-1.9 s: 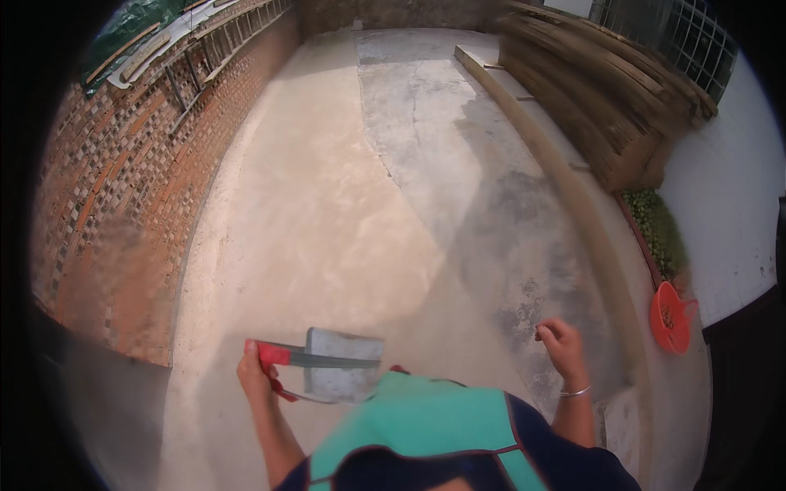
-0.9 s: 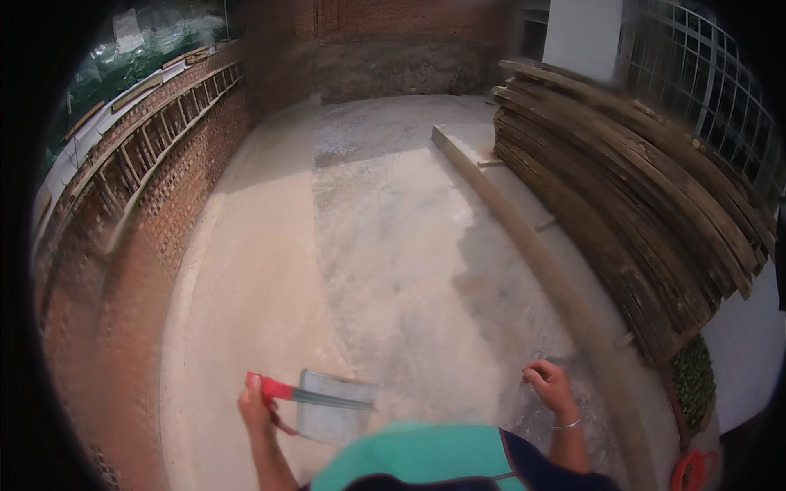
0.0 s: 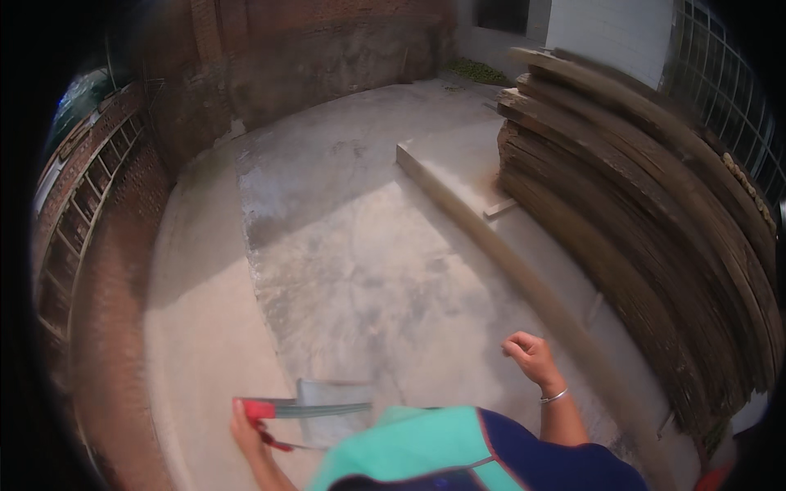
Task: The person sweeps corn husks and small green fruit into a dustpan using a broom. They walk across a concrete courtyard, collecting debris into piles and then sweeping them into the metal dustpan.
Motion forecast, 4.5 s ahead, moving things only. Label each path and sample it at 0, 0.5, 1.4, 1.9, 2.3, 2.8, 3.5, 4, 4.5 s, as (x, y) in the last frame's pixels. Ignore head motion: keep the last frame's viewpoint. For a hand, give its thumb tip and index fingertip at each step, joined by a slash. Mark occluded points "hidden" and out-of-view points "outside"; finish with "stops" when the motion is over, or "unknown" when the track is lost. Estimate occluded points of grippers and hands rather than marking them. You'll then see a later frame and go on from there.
metal dustpan with red-wrapped handle: (333, 410) (300, 198) (335, 93) (352, 65) (365, 60) (377, 48) (389, 45) (394, 49) (400, 50)
left hand: (234, 401)/(251, 412) (241, 185)/(249, 194) (311, 82)/(313, 87) (334, 58)/(336, 62) (350, 51)/(351, 54) (364, 43)/(366, 45) (379, 41)/(379, 43) (386, 47)/(386, 48) (395, 48)/(395, 49)
right hand: (510, 342)/(509, 346) (426, 157)/(426, 162) (398, 81)/(398, 84) (392, 62)/(393, 64) (406, 58)/(406, 59) (404, 45)/(404, 47) (407, 40)/(407, 41) (407, 43)/(406, 44) (405, 52)/(402, 53)

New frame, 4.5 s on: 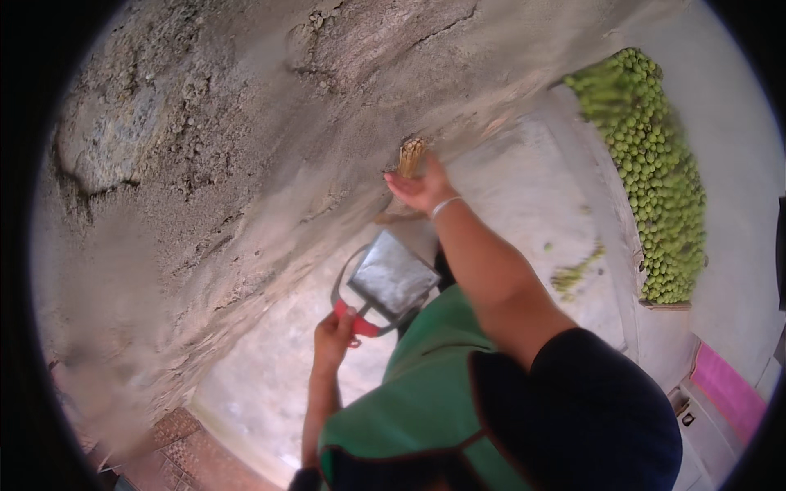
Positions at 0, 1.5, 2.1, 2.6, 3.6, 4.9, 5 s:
metal dustpan with red-wrapped handle: (391, 276) (584, 309) (613, 283) (593, 265) (597, 268) (590, 283) (592, 283)
straw hand broom: (407, 172) (580, 358) (605, 317) (579, 303) (579, 275) (569, 321) (584, 317)
left hand: (350, 310)/(355, 318) (585, 295)/(572, 290) (590, 285)/(585, 279) (567, 266)/(559, 262) (579, 274)/(569, 270) (583, 289)/(573, 282) (584, 288)/(574, 282)
right hand: (424, 154)/(403, 164) (588, 367)/(587, 367) (612, 329)/(612, 328) (586, 347)/(595, 339) (606, 340)/(605, 326) (573, 385)/(577, 374) (587, 361)/(592, 354)

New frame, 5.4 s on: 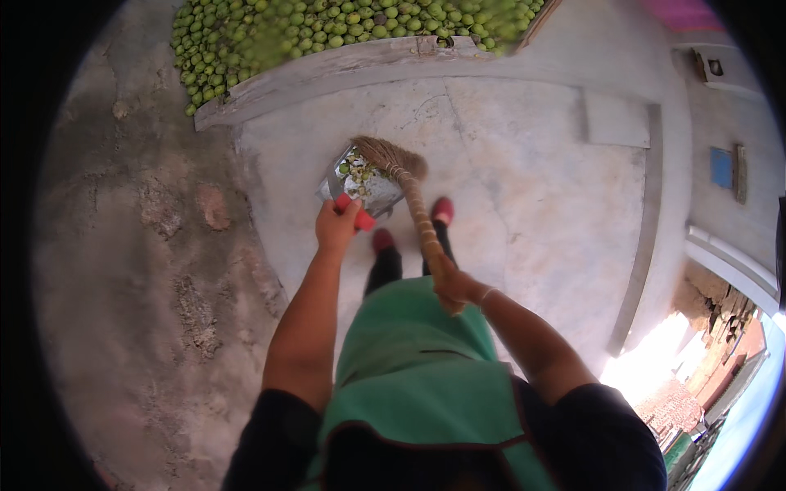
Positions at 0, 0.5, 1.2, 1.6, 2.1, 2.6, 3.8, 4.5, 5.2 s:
metal dustpan with red-wrapped handle: (361, 184) (348, 202) (339, 218) (374, 242) (571, 302) (616, 364) (647, 421) (669, 396) (692, 365)
straw hand broom: (415, 206) (448, 197) (420, 229) (456, 276) (590, 367) (600, 411) (626, 435) (647, 413) (682, 376)
small heap of green fruit and husk scraps: (359, 173) (336, 202) (332, 229) (363, 252) (556, 293) (604, 361) (646, 421) (667, 394) (690, 363)
left hand: (357, 199)/(349, 209) (350, 221)/(339, 229) (328, 234)/(322, 244) (347, 258)/(340, 258) (561, 300)/(550, 294) (630, 354)/(626, 350) (651, 422)/(649, 420) (676, 392)/(675, 390) (701, 358)/(700, 357)
right hand: (438, 287)/(446, 252) (453, 279)/(457, 259) (431, 301)/(439, 269) (490, 360)/(493, 333) (551, 418)/(564, 400) (576, 435)/(577, 425) (622, 444)/(617, 441) (643, 421)/(641, 418) (679, 383)/(677, 380)

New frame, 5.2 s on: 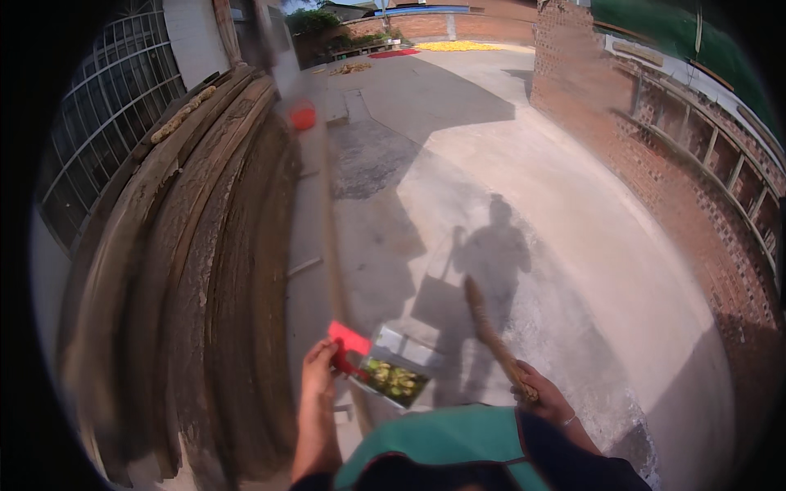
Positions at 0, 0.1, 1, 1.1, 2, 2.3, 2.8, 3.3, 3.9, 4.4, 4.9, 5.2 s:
metal dustpan with red-wrapped handle: (397, 367) (384, 308) (352, 136) (353, 131) (362, 77) (363, 73) (364, 65) (363, 58) (367, 55) (366, 50) (359, 50) (355, 49)
straw hand broom: (495, 341) (450, 239) (381, 74) (378, 70) (371, 48) (369, 44) (375, 42) (375, 39) (377, 37) (375, 37) (366, 37) (360, 37)
small heap of green fruit and husk scraps: (393, 378) (382, 321) (353, 139) (354, 134) (362, 78) (364, 74) (364, 66) (363, 59) (368, 55) (366, 51) (359, 50) (355, 49)
left hand: (332, 343)/(334, 340) (320, 300)/(322, 298) (324, 125)/(324, 127) (327, 121)/(327, 123) (347, 75)/(347, 76) (355, 70)/(355, 71) (352, 63)/(351, 64) (355, 56)/(355, 57) (358, 53)/(358, 53) (357, 48)/(357, 49) (353, 48)/(352, 49) (349, 48)/(348, 48)
right hand: (527, 378)/(517, 364) (510, 324)/(500, 314) (410, 124)/(410, 130) (407, 116)/(407, 121) (393, 73)/(393, 77) (390, 66)/(391, 70) (390, 61)/(391, 64) (388, 55)/(389, 57) (389, 51)/(389, 53) (385, 50)/(386, 51) (376, 47)/(376, 48) (370, 47)/(370, 48)

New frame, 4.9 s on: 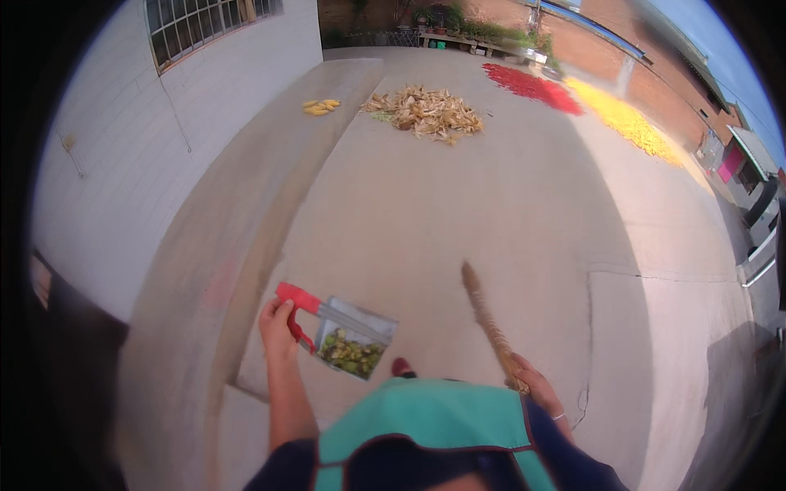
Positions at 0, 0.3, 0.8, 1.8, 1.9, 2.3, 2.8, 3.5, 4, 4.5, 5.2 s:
metal dustpan with red-wrapped handle: (354, 339) (357, 215) (367, 85) (358, 41) (359, 41) (373, 34) (385, 22) (401, 36) (396, 31) (396, 25) (391, 23)
straw hand broom: (489, 325) (452, 216) (409, 113) (345, 54) (363, 48) stops
small heap of green fruit and husk scraps: (350, 352) (349, 275) (360, 146) (352, 80) (353, 79) (365, 65) (386, 44) (400, 56) (397, 49) (397, 41) (390, 37)
left hand: (288, 302)/(287, 298) (314, 177)/(312, 177) (333, 78)/(332, 78) (345, 39)/(344, 39) (347, 38)/(346, 38) (356, 25)/(356, 26) (369, 14)/(370, 14) (389, 18)/(388, 18) (387, 35)/(387, 36) (388, 29)/(388, 31) (384, 26)/(384, 27)
right hand: (517, 372)/(511, 356) (482, 245)/(477, 240) (425, 120)/(423, 124) (379, 66)/(381, 65) (386, 69)/(388, 70) (406, 68)/(409, 70) (397, 47)/(400, 51) (404, 38)/(405, 40) (401, 28)/(401, 30) (401, 22)/(401, 23) (395, 20)/(395, 22)

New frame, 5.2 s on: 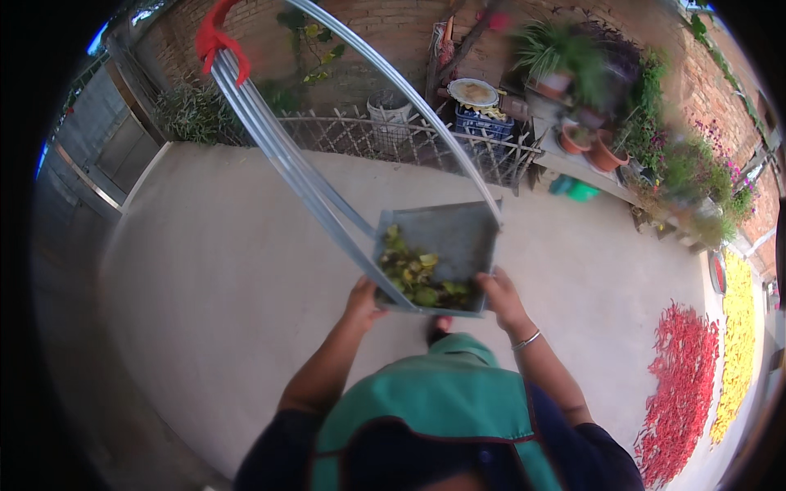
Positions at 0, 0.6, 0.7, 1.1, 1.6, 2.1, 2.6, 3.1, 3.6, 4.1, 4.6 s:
metal dustpan with red-wrapped handle: (436, 257) (409, 93) (404, 86) (393, 83) (396, 80) (453, 119) (490, 152) (494, 319) outside outside outside
small heap of green fruit and husk scraps: (418, 275) (403, 142) (399, 132) (388, 101) (388, 101) (388, 101) hidden hidden hidden hidden hidden
left hand: (374, 275)/(376, 273) (371, 110)/(373, 110) (370, 101)/(372, 101) (370, 87)/(371, 95) (372, 86)/(373, 94) (422, 117)/(430, 112) (464, 167)/(473, 171) (502, 300)/(501, 309) (537, 482)/(533, 480) outside outside
right hand: (482, 273)/(478, 271) (434, 82)/(434, 92) (427, 75)/(427, 85) (412, 71)/(412, 78) (415, 73)/(415, 77) (486, 75)/(487, 77) (543, 107)/(547, 114) (510, 353)/(498, 349) outside unknown

